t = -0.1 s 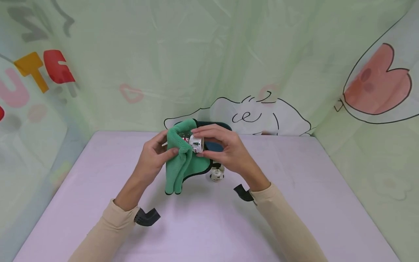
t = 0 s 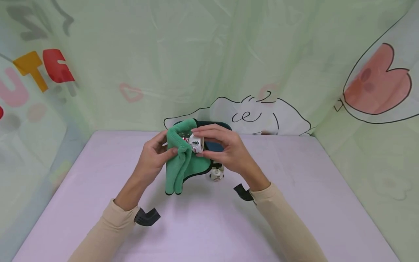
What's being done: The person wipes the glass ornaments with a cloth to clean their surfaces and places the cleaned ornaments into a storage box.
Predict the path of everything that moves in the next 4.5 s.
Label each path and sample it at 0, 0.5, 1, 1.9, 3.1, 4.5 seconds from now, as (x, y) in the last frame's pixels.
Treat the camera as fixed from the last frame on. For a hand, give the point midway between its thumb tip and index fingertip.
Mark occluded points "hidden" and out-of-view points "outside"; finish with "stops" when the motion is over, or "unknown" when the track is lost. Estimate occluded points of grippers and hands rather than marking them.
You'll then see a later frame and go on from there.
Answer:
left hand: (189, 139) (193, 143) (196, 147) (190, 144) stops

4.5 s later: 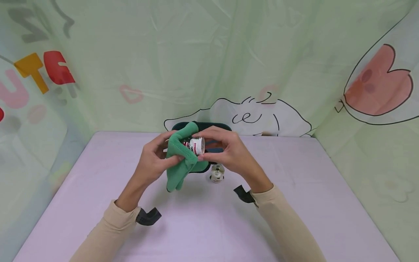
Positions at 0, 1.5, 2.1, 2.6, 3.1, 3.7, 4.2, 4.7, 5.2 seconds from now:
snow globe with red figure: (193, 146) (193, 144) (195, 144) (194, 143) (195, 138) (196, 137) (199, 137) (195, 137) (193, 141)
left hand: (191, 145) (192, 143) (193, 147) (192, 145) (190, 142) (193, 142) (189, 140) (187, 137) (190, 141)
right hand: (206, 149) (207, 147) (208, 145) (207, 145) (208, 138) (206, 137) (207, 137) (205, 140) (205, 144)

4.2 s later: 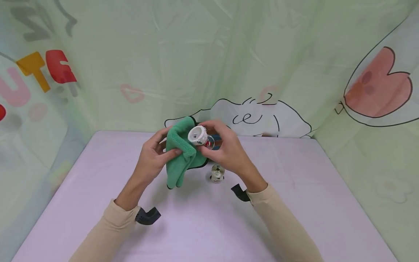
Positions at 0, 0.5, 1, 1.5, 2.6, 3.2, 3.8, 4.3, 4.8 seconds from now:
snow globe with red figure: (200, 137) (196, 137) (194, 141) (199, 134) (196, 140) (199, 148) (197, 138) stops
right hand: (208, 137) (206, 140) (206, 144) (209, 136) (209, 141) (211, 146) (209, 140) stops

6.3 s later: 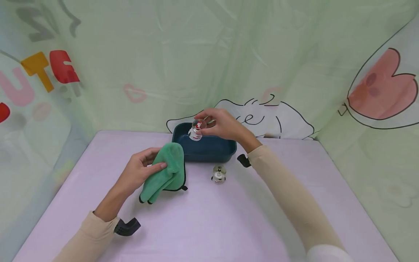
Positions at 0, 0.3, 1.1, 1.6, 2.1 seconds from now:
green cleaning cloth: (165, 172) (161, 177) (150, 182) (144, 185) (138, 187)
snow globe with red figure: (196, 130) (196, 129) (195, 132) (194, 135) (192, 139)
left hand: (177, 158) (173, 162) (161, 168) (154, 171) (148, 172)
right hand: (206, 126) (205, 125) (201, 130) (200, 133) (199, 136)

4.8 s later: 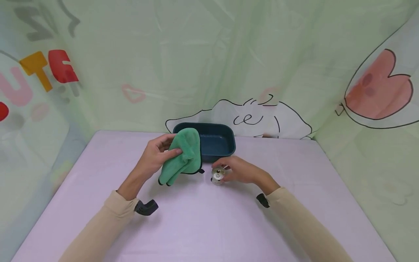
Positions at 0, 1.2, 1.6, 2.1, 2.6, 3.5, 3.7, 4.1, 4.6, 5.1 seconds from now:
green cleaning cloth: (183, 155) (190, 153) (188, 153) (188, 150) (190, 149) (189, 146) (190, 145) (188, 145) (188, 148) (191, 150)
snow globe with white figure: (218, 175) (211, 148) (207, 143) (204, 139) (201, 138) (202, 136) (202, 135) (199, 136) stops
left hand: (192, 144) (201, 143) (197, 140) (197, 138) (197, 137) stops
right hand: (226, 174) (217, 147) (216, 145) (218, 143) (215, 142) (214, 138) (214, 136) (213, 138) (212, 141) (214, 141)

